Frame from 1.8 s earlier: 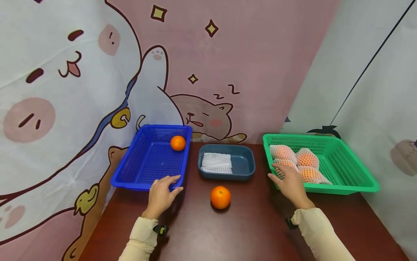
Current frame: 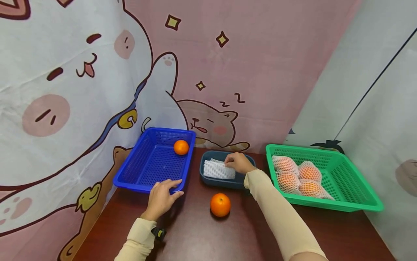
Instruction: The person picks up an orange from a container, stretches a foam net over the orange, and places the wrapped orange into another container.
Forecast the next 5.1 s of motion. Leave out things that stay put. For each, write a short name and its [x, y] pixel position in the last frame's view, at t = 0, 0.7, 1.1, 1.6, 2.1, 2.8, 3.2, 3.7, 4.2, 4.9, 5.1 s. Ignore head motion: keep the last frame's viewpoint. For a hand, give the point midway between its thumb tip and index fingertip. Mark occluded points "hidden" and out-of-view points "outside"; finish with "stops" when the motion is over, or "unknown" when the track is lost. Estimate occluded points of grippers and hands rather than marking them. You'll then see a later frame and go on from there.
white foam net: [219, 170] [224, 170] [225, 183] [225, 186] [225, 189] [230, 196] [232, 198] [232, 202] [242, 199] stops
left hand: [187, 188] [187, 188] [193, 183] [218, 184] [223, 188] [235, 193] [239, 197] [233, 197] [232, 201] [229, 205] [228, 204]
right hand: [230, 166] [242, 171] [243, 186] [243, 190] [240, 189] [234, 186] [242, 194] [245, 197] [248, 197] [246, 201] [246, 201]

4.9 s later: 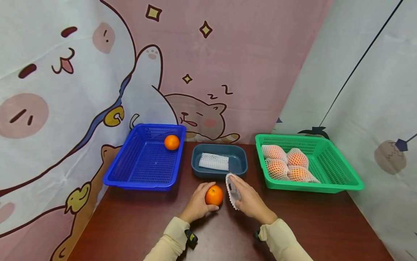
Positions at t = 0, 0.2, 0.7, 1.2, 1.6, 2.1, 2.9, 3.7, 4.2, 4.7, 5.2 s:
orange: [214, 196] [213, 195] [214, 183] [229, 188] [225, 191] [218, 190] [214, 186] [211, 181] [213, 187] [222, 194] [224, 192]
white foam net: [232, 191] [232, 191] [232, 192] [229, 174] [228, 176] [225, 180] [218, 179] [215, 181] [217, 187] [221, 195] [222, 192]
left hand: [221, 195] [221, 194] [219, 182] [232, 188] [228, 190] [221, 188] [215, 183] [211, 181] [214, 185] [219, 190] [221, 190]
right hand: [237, 190] [237, 190] [235, 189] [233, 189] [233, 186] [235, 182] [232, 186] [220, 200] [233, 189] [229, 188] [225, 191]

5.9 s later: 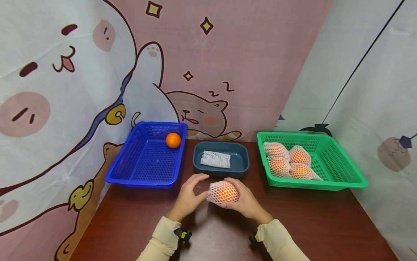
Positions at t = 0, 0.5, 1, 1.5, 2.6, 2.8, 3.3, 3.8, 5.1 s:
orange: [225, 193] [227, 196] [228, 197] [245, 183] [329, 164] [329, 168] [325, 172] [324, 172] [327, 173]
white foam net: [223, 193] [224, 196] [225, 197] [241, 182] [327, 163] [325, 167] [323, 172] [322, 172] [331, 173]
left hand: [214, 185] [191, 180] [179, 181] stops
right hand: [227, 192] [229, 195] [230, 196] [247, 182] [335, 162] [334, 165] [332, 169] [330, 168] [274, 171]

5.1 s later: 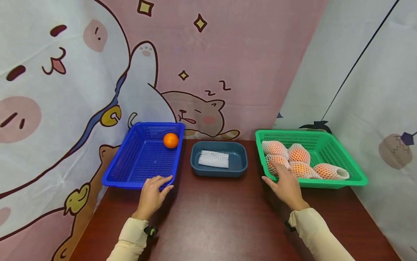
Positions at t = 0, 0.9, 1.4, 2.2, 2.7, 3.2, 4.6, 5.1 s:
orange: [171, 141] [171, 141] [171, 141] [173, 141] [172, 147] [168, 142] [213, 185] [216, 194]
left hand: [177, 182] [176, 165] [178, 144] [176, 143] [177, 149] [175, 144] [221, 184] [224, 194]

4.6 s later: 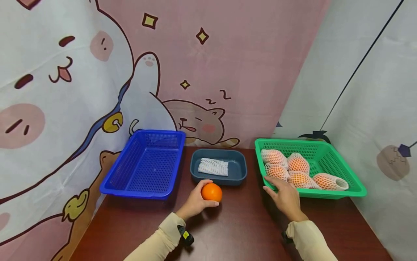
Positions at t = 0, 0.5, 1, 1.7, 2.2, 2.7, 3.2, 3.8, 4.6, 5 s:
orange: [212, 194] [215, 203] [214, 202] [210, 202] [209, 204] [206, 207] stops
left hand: [220, 192] [223, 203] [223, 203] [220, 201] [219, 202] [206, 191] [178, 188] stops
right hand: [270, 183] [270, 183] [270, 183] [270, 183] [270, 183] [270, 183] [270, 183] [269, 183] [239, 157] [226, 154]

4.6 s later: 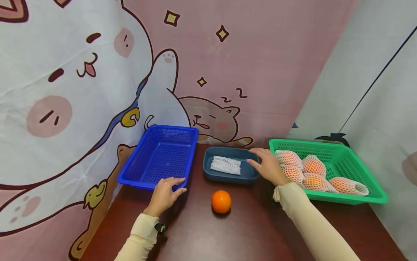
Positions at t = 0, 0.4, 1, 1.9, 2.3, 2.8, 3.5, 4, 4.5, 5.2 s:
white foam net: [225, 165] [225, 165] [225, 165] [221, 166] [225, 159] [235, 173] [231, 197] [231, 197] [237, 200] [241, 203]
left hand: [190, 185] [190, 185] [190, 185] [190, 185] [190, 185] [197, 179] [224, 190] [230, 196] [243, 199] [246, 203]
right hand: [253, 156] [239, 153] [233, 161] [231, 166] [236, 159] [249, 175] [245, 197] [243, 191] [236, 192] [253, 200]

